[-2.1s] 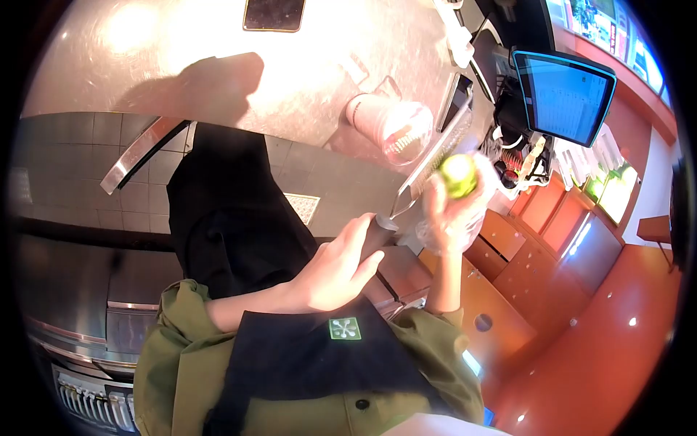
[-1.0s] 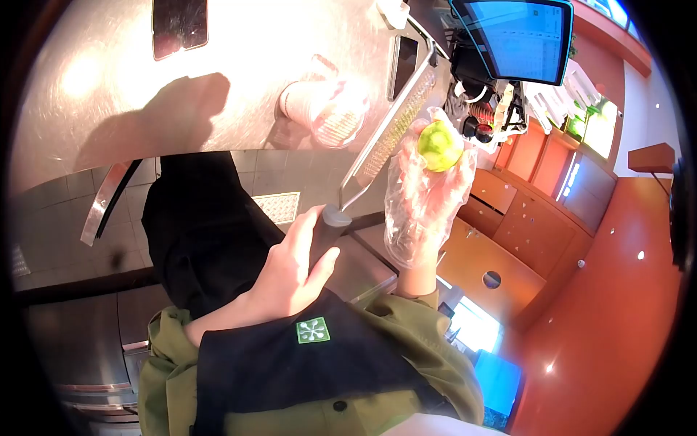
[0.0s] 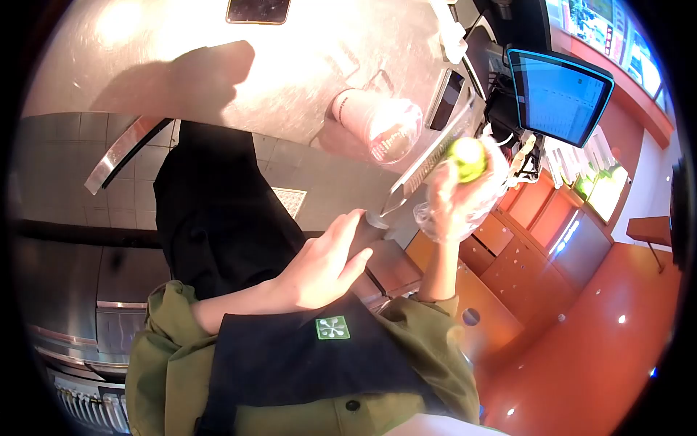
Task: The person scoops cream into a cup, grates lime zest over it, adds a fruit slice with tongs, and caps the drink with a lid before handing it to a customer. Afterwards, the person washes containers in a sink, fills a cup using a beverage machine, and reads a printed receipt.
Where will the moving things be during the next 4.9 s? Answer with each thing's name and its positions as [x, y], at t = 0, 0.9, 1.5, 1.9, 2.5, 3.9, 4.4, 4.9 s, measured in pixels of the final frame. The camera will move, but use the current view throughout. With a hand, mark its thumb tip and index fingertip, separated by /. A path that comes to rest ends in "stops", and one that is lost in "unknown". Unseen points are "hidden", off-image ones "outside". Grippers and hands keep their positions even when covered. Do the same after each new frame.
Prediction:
green lime: [466, 160] [472, 172] [475, 176] [469, 177] [473, 177] [444, 164] [443, 164] [465, 177]
metal grater with black handle: [427, 161] [419, 149] [426, 141] [433, 148] [443, 150] [409, 154] [410, 148] [419, 152]
right hand: [438, 166]/[478, 144] [496, 178]/[483, 151] [502, 188]/[481, 155] [496, 181]/[475, 157] [503, 190]/[478, 160] [421, 164]/[459, 143] [423, 158]/[460, 137] [447, 169]/[487, 163]

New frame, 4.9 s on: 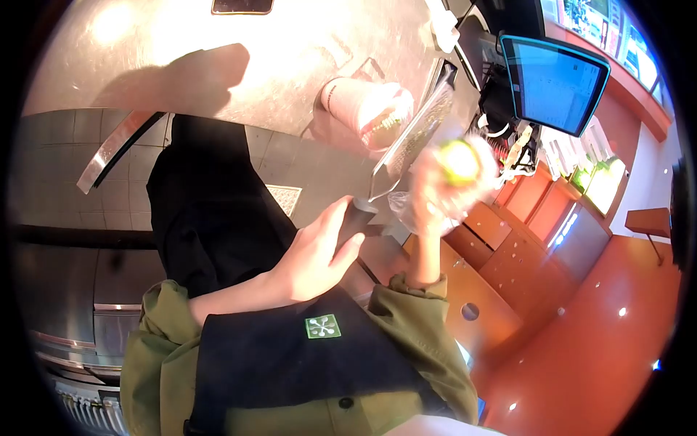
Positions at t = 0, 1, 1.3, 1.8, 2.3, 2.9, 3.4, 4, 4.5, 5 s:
green lime: [460, 162] [458, 173] [423, 215] [277, 181] [269, 80] [280, 52] [290, 30] stops
metal grater with black handle: [410, 137] [432, 146] [434, 188] [210, 181] [223, 101] [240, 81] hidden hidden hidden [273, 48]
right hand: [440, 152]/[482, 145] [485, 174]/[464, 154] [445, 215]/[424, 199] [286, 173]/[272, 174] [269, 81]/[277, 70] [293, 8]/[309, 0] [315, 62]/[312, 46] [318, 79]/[306, 62] [318, 79]/[304, 59] [290, 51]/[302, 39]

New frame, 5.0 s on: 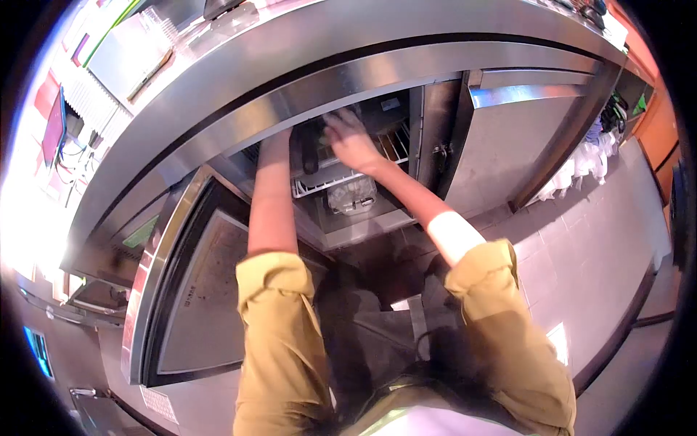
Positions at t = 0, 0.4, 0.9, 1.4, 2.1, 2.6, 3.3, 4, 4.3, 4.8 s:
clear plastic container lid: [387, 110] [387, 110] [384, 113] [370, 120] [326, 144] [338, 145] stops
left hand: [262, 91]/[267, 85] [303, 131]/[298, 119] [376, 116]/[378, 108] [311, 134]/[316, 119] [323, 161]/[294, 145] [344, 116]/[337, 111] [361, 105]/[355, 85] [356, 94]/[346, 80] [358, 95]/[350, 83] [358, 97]/[353, 88]
right hand: [326, 134]/[324, 113] [314, 158]/[306, 147] [406, 208]/[396, 204] [375, 126]/[371, 115] [316, 112]/[313, 103] [363, 132]/[362, 117] [368, 107]/[371, 94] [385, 124]/[387, 127] [386, 127]/[387, 126] [383, 137]/[389, 133]

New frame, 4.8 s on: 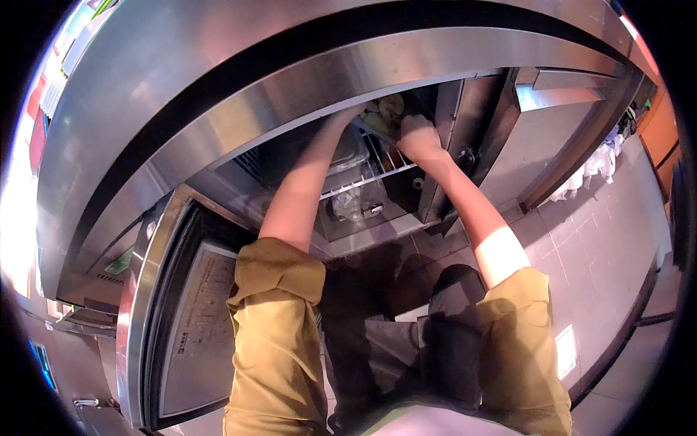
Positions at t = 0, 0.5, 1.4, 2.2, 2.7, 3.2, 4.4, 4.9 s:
right hand: [400, 138]/[407, 133] [407, 138]/[408, 133] [397, 127]/[398, 128] [405, 130]/[405, 130] [389, 120]/[393, 119] [380, 126]/[389, 127] [397, 127]/[406, 124] [392, 127]/[404, 123]

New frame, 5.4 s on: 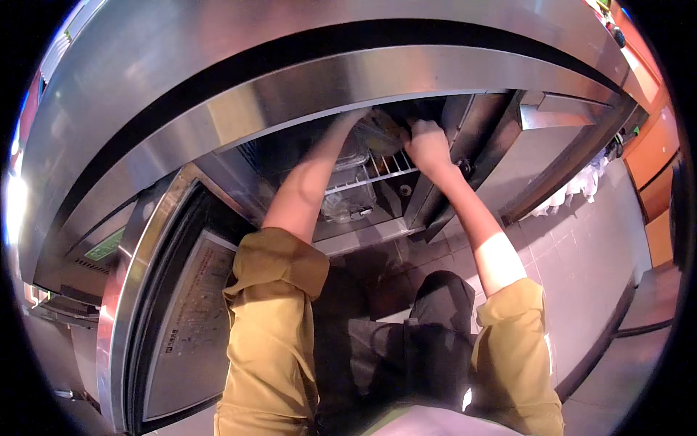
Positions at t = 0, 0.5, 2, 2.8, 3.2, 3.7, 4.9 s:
stainless steel fridge door: [183, 305] [183, 305] [183, 305] [183, 305] [183, 305] [183, 305] [192, 345]
metal tongs with black handle: [399, 123] [394, 125] hidden hidden hidden hidden [424, 310]
pale fruit slice: hidden hidden [548, 13] outside outside outside hidden
left hand: [375, 91]/[370, 82] [374, 93]/[369, 85] [533, 385]/[496, 366] unknown

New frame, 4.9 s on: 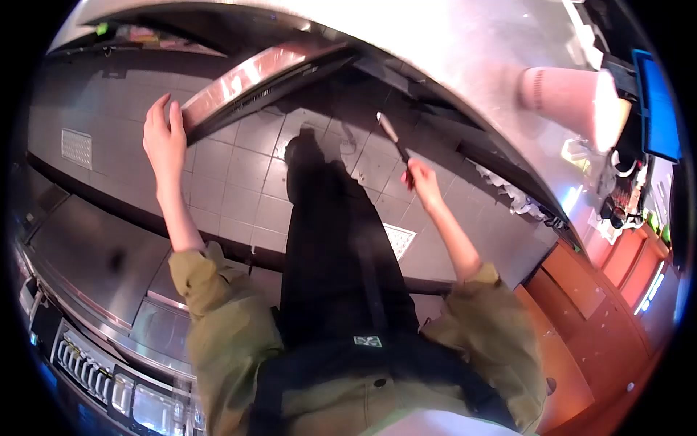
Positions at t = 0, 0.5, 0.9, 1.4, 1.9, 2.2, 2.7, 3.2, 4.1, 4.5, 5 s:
pink drink cup with cream topping: [568, 100] [568, 100] [568, 100] [568, 100] [568, 100] [565, 98] [591, 127] [591, 176] [596, 207] [602, 208] [613, 216]
stainless steel fridge door: [261, 87] [269, 84] [280, 81] [390, 150] hidden hidden hidden hidden hidden hidden hidden
metal tongs with black handle: [399, 147] [423, 89] hidden hidden hidden hidden hidden hidden hidden hidden hidden
pale fruit slice: [621, 118] hidden hidden hidden hidden [567, 111] [610, 134] [619, 196] [623, 218] [629, 217] [634, 221]
left hand: [168, 103]/[168, 98] [158, 105]/[157, 104] [174, 115]/[171, 121] [406, 188]/[406, 193] [562, 162]/[561, 90] [578, 154]/[573, 65] [601, 158]/[608, 99] [592, 181]/[609, 157] [596, 206]/[603, 204] [601, 207]/[608, 206] [609, 218]/[608, 214]
right hand: [411, 162]/[404, 168] [421, 101]/[425, 99] [451, 59]/[460, 56] [422, 276]/[421, 274] [525, 241]/[523, 234] [565, 197]/[564, 187] [601, 193]/[599, 189] [625, 236]/[626, 231] unknown

